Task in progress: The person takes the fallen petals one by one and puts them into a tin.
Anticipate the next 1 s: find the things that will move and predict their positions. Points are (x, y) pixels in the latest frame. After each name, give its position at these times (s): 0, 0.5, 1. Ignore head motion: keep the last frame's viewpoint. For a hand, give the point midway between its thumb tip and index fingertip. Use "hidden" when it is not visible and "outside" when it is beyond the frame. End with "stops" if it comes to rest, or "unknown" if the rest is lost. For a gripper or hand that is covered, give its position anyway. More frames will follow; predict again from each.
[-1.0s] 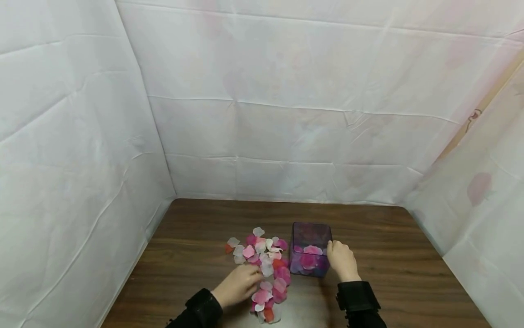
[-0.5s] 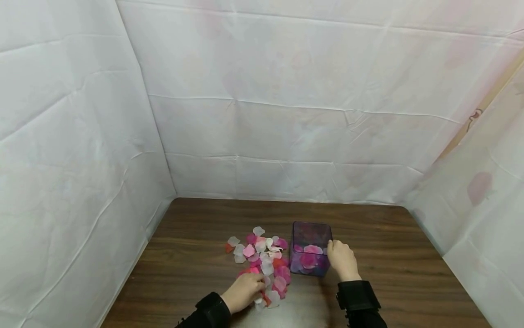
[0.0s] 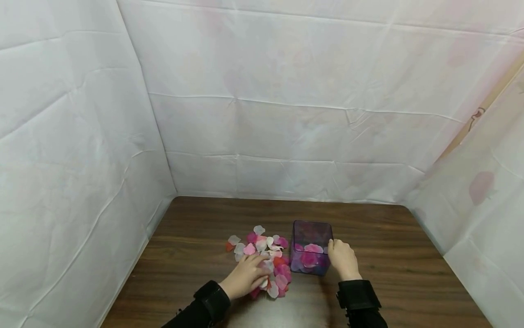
white four-lobed petal: (271, 288) (263, 304) (263, 304)
left hand: (268, 280) (274, 259) (301, 218)

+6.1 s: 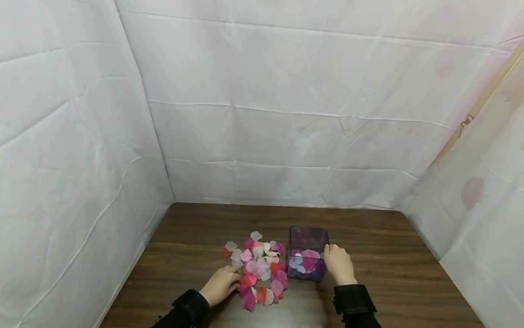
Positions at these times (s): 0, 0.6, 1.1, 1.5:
magenta petal: (242, 287) (268, 239) (309, 237) (311, 247)
left hand: (238, 289) (268, 244) (306, 238) (306, 249)

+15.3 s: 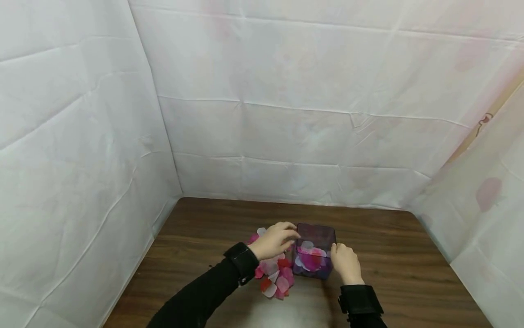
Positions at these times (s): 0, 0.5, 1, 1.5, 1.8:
sheer white petal: hidden hidden (246, 266) (243, 286) (243, 286)
sheer pale pink petal: hidden (258, 264) (257, 264) (257, 247) (261, 240)

